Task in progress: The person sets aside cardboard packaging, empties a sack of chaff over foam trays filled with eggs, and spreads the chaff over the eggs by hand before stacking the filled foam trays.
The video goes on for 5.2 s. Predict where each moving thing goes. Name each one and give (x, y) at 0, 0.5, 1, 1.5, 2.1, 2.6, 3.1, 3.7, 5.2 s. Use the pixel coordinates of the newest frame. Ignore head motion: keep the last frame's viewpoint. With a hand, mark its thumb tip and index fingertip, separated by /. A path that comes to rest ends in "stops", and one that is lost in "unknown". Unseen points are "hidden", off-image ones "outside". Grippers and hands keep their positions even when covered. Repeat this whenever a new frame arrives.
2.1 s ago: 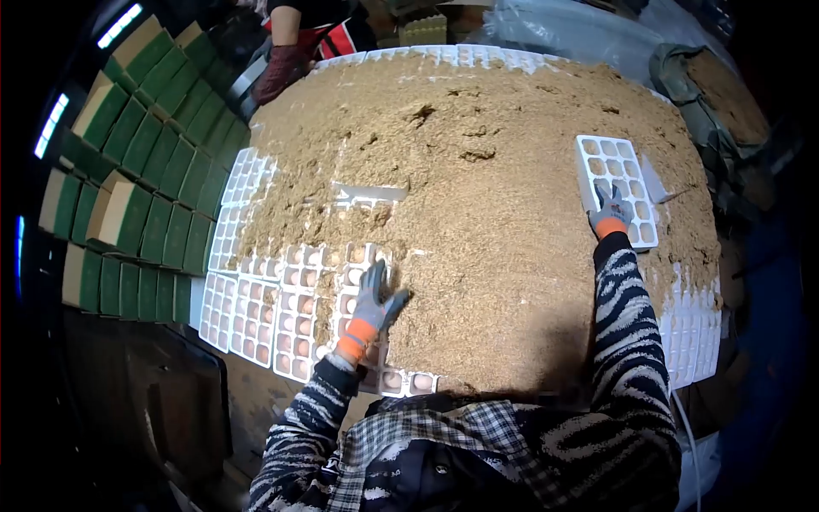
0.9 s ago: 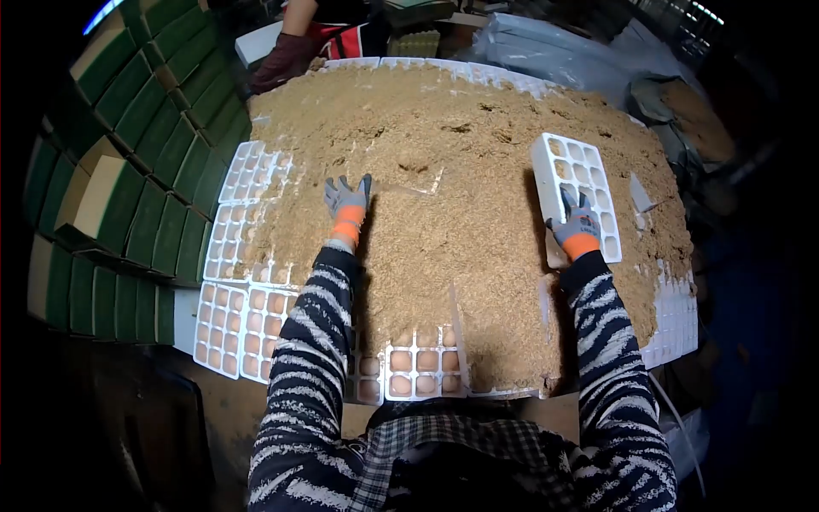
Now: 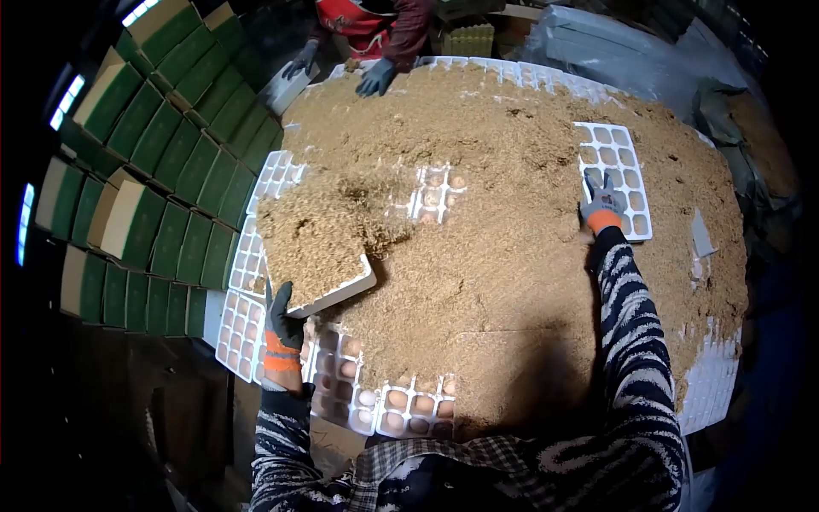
empty white foam egg tray: (613, 179) (400, 208) (365, 256) (240, 316) (221, 332) (230, 293) (537, 217) (303, 176) (258, 210)
chaff-filled foam egg tray: (316, 246) (225, 336) (196, 370) (188, 390) (191, 391) (193, 385) (223, 352) (236, 334) (230, 332)
left hand: (284, 291)/(286, 276) (222, 379)/(222, 366) (203, 407)/(195, 395) (207, 424)/(198, 417) (210, 422)/(202, 416) (211, 422)/(202, 414) (228, 397)/(213, 387) (235, 390)/(228, 372) (233, 394)/(225, 373)
right hand: (585, 205)/(591, 176) (389, 249)/(382, 215) (346, 281)/(350, 251) (244, 347)/(238, 320) (243, 368)/(227, 350) (257, 318)/(245, 320) (492, 219)/(518, 192) (283, 199)/(294, 171) (286, 228)/(270, 235)

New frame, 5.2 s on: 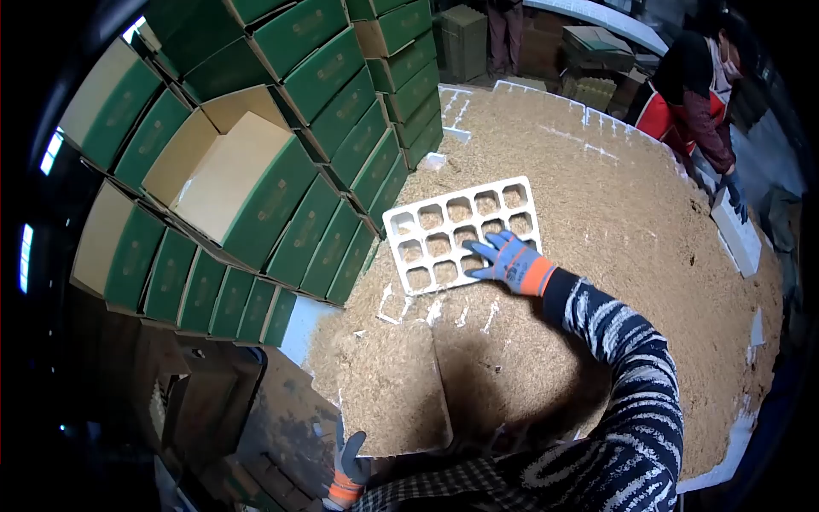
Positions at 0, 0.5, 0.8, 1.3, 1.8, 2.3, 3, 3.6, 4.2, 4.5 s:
empty white foam egg tray: (462, 236) (491, 136) (598, 147) (703, 344) (613, 317) (493, 384) (505, 401) (538, 420) stops
chaff-filled foam egg tray: (393, 388) (439, 335) (488, 236) (595, 236) (592, 228) stops
chaff-filled foam egg tray: hidden hidden hidden hidden hidden (631, 461) (631, 461) (691, 478) stops
left hand: (364, 457)/(363, 434) (400, 409)/(405, 382) (448, 291)/(461, 268) (559, 279)/(560, 259) (464, 416)/(479, 390) (430, 447)/(452, 414) (484, 456)/(508, 437) (634, 488)/(667, 460) (696, 475)/(711, 454) (641, 451)/(630, 430)
right hand: (497, 269)/(470, 271) (505, 170)/(490, 161) (595, 207)/(595, 174) (676, 408)/(702, 384) (604, 383)/(596, 360) (507, 442)/(486, 423) outside (658, 469)/(678, 450) (719, 443)/(725, 435) (718, 459)/(721, 449)

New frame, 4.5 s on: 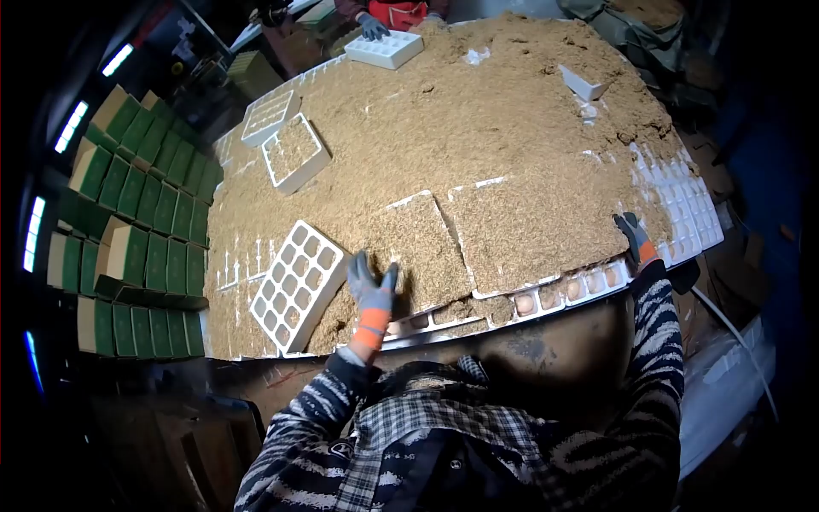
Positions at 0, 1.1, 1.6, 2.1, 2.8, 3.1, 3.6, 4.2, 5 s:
empty white foam egg tray: (299, 287) (299, 287) (299, 287) (299, 287) (297, 307) (279, 333) (429, 257) (452, 101) (471, 120)
chaff-filled foam egg tray: (416, 253) (216, 244) (270, 182) (315, 192) stops
chaff-filled foam egg tray: (505, 234) (325, 188) (338, 208) stops
chaff-filled foam egg tray: (585, 224) (585, 224) (585, 224) (560, 243) (378, 134) (323, 146) (276, 171) stops
left hand: (397, 267)/(363, 254) (209, 271)/(208, 260) (256, 218)/(249, 203) (289, 229)/(285, 212) (269, 298)/(270, 292) (255, 315)/(257, 305) (363, 247)/(367, 227) (361, 233)/(352, 211) (364, 248)/(355, 224)
right hand: (617, 224)/(617, 213) (365, 170)/(366, 163) (411, 182)/(422, 162) (548, 280)/(562, 260) (379, 155)/(375, 138) (319, 148)/(339, 120) (457, 300)/(423, 272) (467, 130)/(451, 113) (497, 165)/(483, 143)

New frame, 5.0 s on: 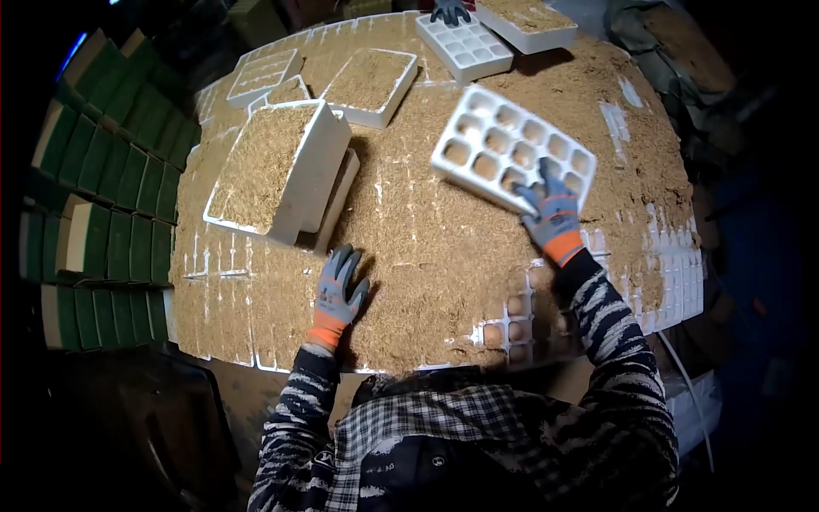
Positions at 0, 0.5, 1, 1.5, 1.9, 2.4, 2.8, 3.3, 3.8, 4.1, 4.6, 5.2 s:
empty white foam egg tray: (514, 154) (511, 187) (393, 282) (285, 367) (225, 356) (374, 354) (564, 317) (466, 187) (554, 125) (609, 223) (604, 314) (627, 214)
left hand: (364, 281)/(358, 254) (414, 268)/(400, 240) (296, 356)/(283, 336) (303, 409)/(281, 366) (265, 364)/(249, 340) (414, 357)/(403, 327) (552, 342)/(567, 313) (485, 195)/(474, 167) (546, 155)/(555, 138) (564, 253)/(586, 246) (580, 315)/(575, 292) (597, 215)/(592, 194)
right hand: (531, 217)/(524, 190) (525, 239)/(514, 215) (417, 332)/(399, 311) (337, 381)/(319, 375) (379, 415)/(355, 401) (541, 441)/(543, 427) (590, 423)/(594, 409) (606, 410)/(612, 396) (608, 407)/(611, 398) (631, 378)/(628, 370) (666, 384)/(670, 372) (699, 293)/(708, 284)

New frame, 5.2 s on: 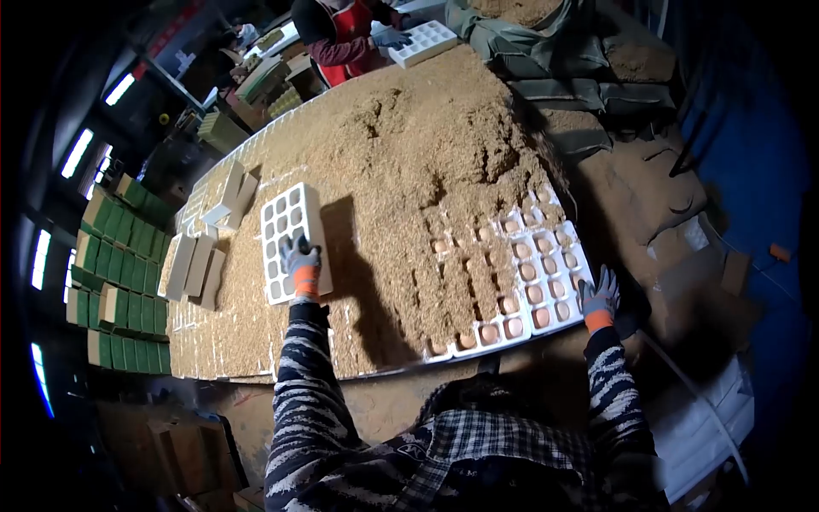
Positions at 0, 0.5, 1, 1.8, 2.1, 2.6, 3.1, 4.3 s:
empty white foam egg tray: (293, 243) (361, 159) (430, 215) (552, 258) (492, 282) (291, 323) (444, 274) (360, 198)
left hand: (317, 249)/(304, 234) (375, 174)/(376, 161) (419, 259)/(432, 243) (571, 291)/(575, 274) (514, 325)/(519, 305) (313, 355)/(310, 338) (364, 339)/(356, 313) (351, 328)/(343, 307)
right hand: (582, 286)/(602, 267) (575, 284)/(595, 266) (576, 286)/(594, 266) (616, 307)/(602, 302) (643, 339)/(634, 330) (492, 357)/(504, 322) (473, 322)/(457, 287) (387, 232)/(378, 207)

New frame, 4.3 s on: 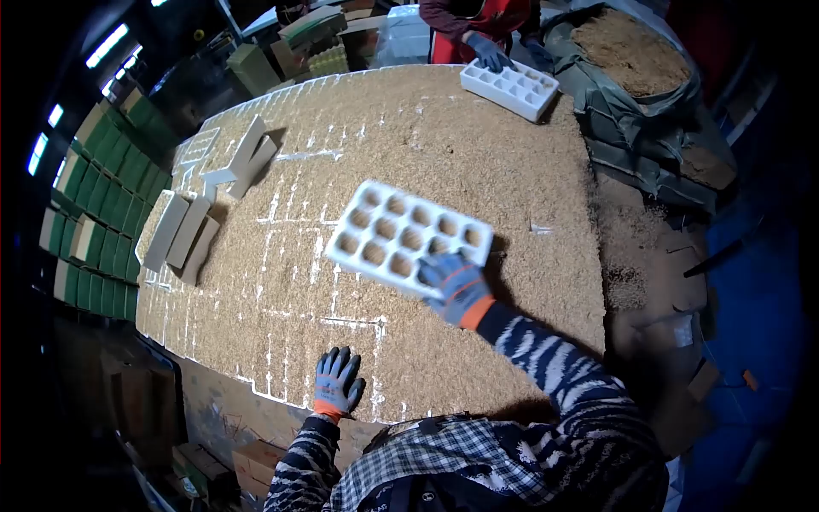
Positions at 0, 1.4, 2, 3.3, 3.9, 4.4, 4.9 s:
empty white foam egg tray: (409, 241) (456, 228) (551, 270) (296, 490) (246, 438) stops
left hand: (361, 382)/(357, 357) (361, 384)/(358, 361) (298, 460)/(285, 447) outside outside (181, 427)/(180, 425) (138, 326)/(138, 320)
right hand: (434, 298)/(431, 265) (518, 309)/(501, 300) (513, 321)/(527, 293) (254, 490)/(242, 490) (194, 421)/(187, 418) (160, 354)/(151, 332) (158, 354)/(152, 340)

